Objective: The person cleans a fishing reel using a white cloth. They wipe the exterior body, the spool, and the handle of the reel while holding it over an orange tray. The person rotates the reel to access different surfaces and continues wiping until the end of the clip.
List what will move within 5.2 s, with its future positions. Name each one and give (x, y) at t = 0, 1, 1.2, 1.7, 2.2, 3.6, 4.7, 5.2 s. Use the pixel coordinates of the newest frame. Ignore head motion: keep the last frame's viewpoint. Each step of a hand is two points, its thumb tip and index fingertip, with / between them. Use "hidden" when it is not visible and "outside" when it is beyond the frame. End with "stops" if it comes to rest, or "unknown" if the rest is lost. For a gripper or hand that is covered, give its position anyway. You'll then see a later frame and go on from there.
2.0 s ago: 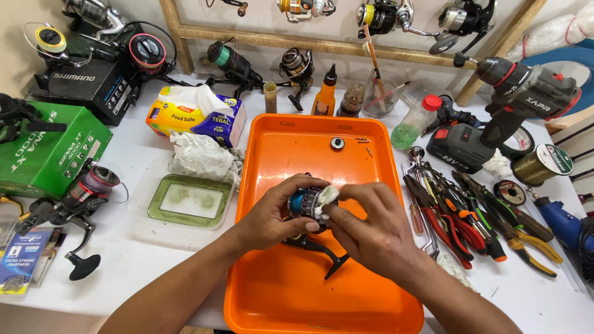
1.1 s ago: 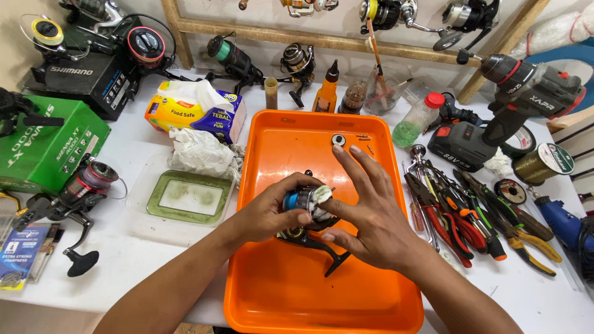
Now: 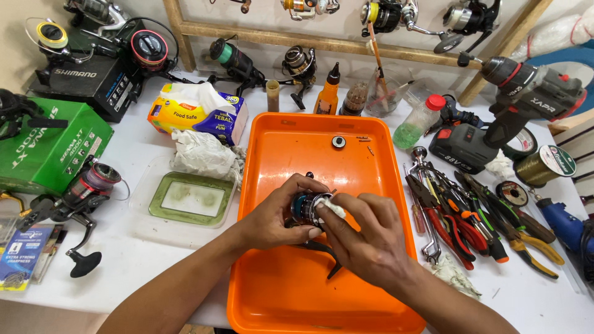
reel spool with blue line: (309, 208) (300, 200) (297, 203) (299, 227) (298, 198) (294, 223) (300, 183) (308, 200)
small white wiping cloth: (331, 208) hidden hidden hidden hidden hidden (368, 153) (362, 170)
left hand: (318, 232)/(325, 195) (315, 222)/(310, 183) (319, 226)/(310, 189) (309, 236)/(311, 220) (319, 211)/(309, 186) (307, 201)/(304, 209) (307, 207)/(288, 168) (311, 228)/(308, 181)
right hand: (324, 223)/(320, 207) (317, 236)/(310, 200) (323, 234)/(308, 208) (319, 263)/(300, 241) (319, 225)/(307, 199) (308, 257)/(305, 218) (389, 188)/(382, 158) (371, 178)/(374, 166)

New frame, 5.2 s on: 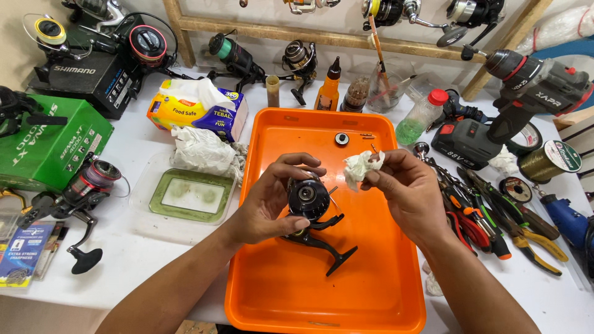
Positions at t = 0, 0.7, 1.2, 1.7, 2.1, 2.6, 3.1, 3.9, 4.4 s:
reel spool with blue line: (307, 198) (308, 208) (299, 211) (312, 228) (303, 226) (303, 207) (311, 218) (305, 201) (308, 207)
small white wiping cloth: (362, 167) (334, 193) (316, 209) (325, 207) (320, 208) (326, 198) (339, 215) (317, 209) (321, 216)
left hand: (310, 226)/(307, 179) (316, 231)/(325, 190) (291, 215)/(309, 196) (309, 213)/(313, 211) (298, 205)/(313, 208) (323, 237)/(314, 189) (326, 252)/(325, 200) (320, 225)/(317, 181) (317, 223)/(319, 189)
right hand: (371, 175)/(374, 163) (328, 219)/(322, 213) (329, 218)/(323, 204) (319, 217)/(323, 215) (320, 236)/(315, 223) (327, 224)/(310, 214) (330, 217)/(340, 203) (318, 228)/(321, 207) (328, 223)/(316, 206)

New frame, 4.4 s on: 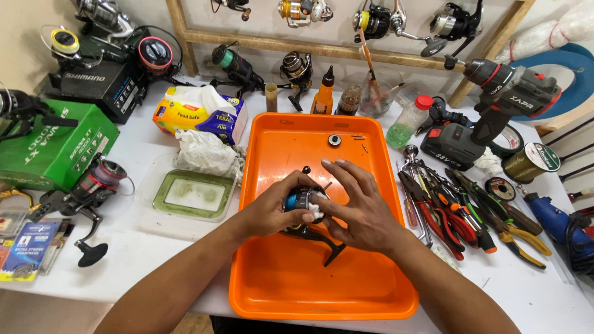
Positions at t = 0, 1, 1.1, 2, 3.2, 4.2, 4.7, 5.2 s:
reel spool with blue line: (304, 201) (309, 191) (310, 193) (298, 196) (295, 217) (305, 190) (304, 202) (318, 211)
small white wiping cloth: (316, 210) hidden hidden (313, 199) (308, 219) (348, 170) (321, 200) (327, 189)
left hand: (313, 215)/(315, 185) (316, 203)/(318, 182) (311, 200)/(321, 187) (310, 210)/(312, 187) (303, 207)/(306, 210) (320, 210)/(315, 168) (320, 226)/(313, 186) (320, 235)/(308, 192)
right hand: (323, 216)/(312, 201) (328, 218)/(306, 186) (329, 220)/(306, 187) (312, 238)/(312, 213) (312, 256)/(301, 225) (358, 181)/(353, 167) (329, 202)/(309, 194) (339, 202)/(326, 192)

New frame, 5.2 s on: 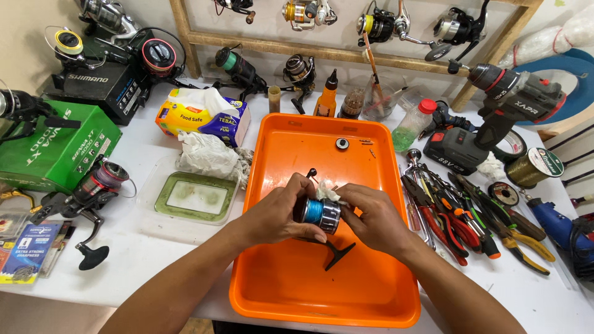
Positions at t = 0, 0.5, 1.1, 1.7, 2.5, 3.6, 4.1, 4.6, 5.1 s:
reel spool with blue line: (320, 214) (320, 213) (332, 212) (327, 210) (329, 204) (330, 204) (322, 209) (331, 206) (334, 207)
small white wiping cloth: (329, 193) (326, 204) (331, 190) (333, 198) (337, 183) (336, 181) (327, 212) (339, 185) (334, 184)
left hand: (322, 239)/(310, 196) (320, 208)/(314, 194) (324, 229)/(327, 201) (322, 223)/(326, 190) (321, 217)/(323, 182) (322, 226)/(319, 181) (321, 216)/(320, 194) (324, 223)/(325, 187) (325, 227)/(327, 191)
right hand: (341, 205)/(328, 196) (335, 205)/(323, 197) (341, 205)/(331, 206) (341, 202)/(331, 190) (350, 192)/(340, 184) (353, 196)/(342, 196) (340, 207)/(326, 205) (348, 196)/(344, 194) (353, 197)/(338, 196)

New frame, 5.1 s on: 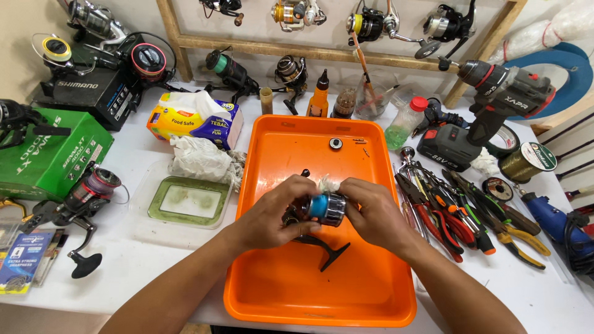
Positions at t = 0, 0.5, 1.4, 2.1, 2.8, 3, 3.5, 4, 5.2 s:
left hand: (319, 228)/(319, 192) (318, 225)/(316, 193) (316, 221)/(314, 186) (315, 217)/(314, 182) (318, 230)/(319, 203) (314, 216)/(309, 178) (316, 234)/(322, 204) (315, 223)/(315, 188) (314, 230)/(315, 196)
right hand: (346, 197)/(331, 196) (340, 191)/(329, 189) (338, 191)/(330, 189) (339, 193)/(329, 189) (338, 205)/(329, 207) (340, 198)/(329, 198) (344, 206)/(333, 207) (334, 198)/(324, 191) (344, 205)/(335, 205)

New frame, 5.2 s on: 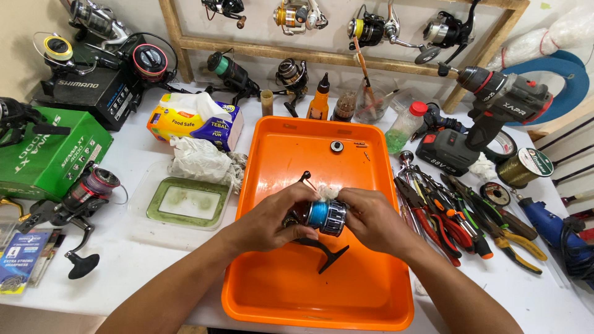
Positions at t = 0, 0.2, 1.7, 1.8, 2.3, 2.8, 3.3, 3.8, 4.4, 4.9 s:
reel spool with blue line: (327, 216) (331, 221) (323, 211) (323, 210) (324, 212) (326, 215) (318, 214) (313, 225) (321, 205) (292, 203)
small white wiping cloth: (328, 192) (329, 198) (331, 188) (331, 186) (335, 191) (333, 192) (332, 195) (325, 200) (333, 189) (339, 180)
left hand: (315, 232)/(316, 199) (318, 238)/(322, 210) (314, 224)/(313, 195) (315, 225)/(314, 196) (318, 241)/(318, 185) (315, 234)/(317, 200) (315, 252)/(317, 188) (304, 207)/(309, 209) (320, 234)/(311, 181) (319, 218)/(305, 189)
right hand: (344, 208)/(336, 208) (344, 212)/(326, 216) (343, 197)/(339, 200) (341, 198)/(344, 205) (342, 201)/(341, 208) (343, 200)/(352, 212) (336, 202)/(340, 212) (327, 206)/(329, 215) (335, 208)/(327, 220) (345, 198)/(339, 189)

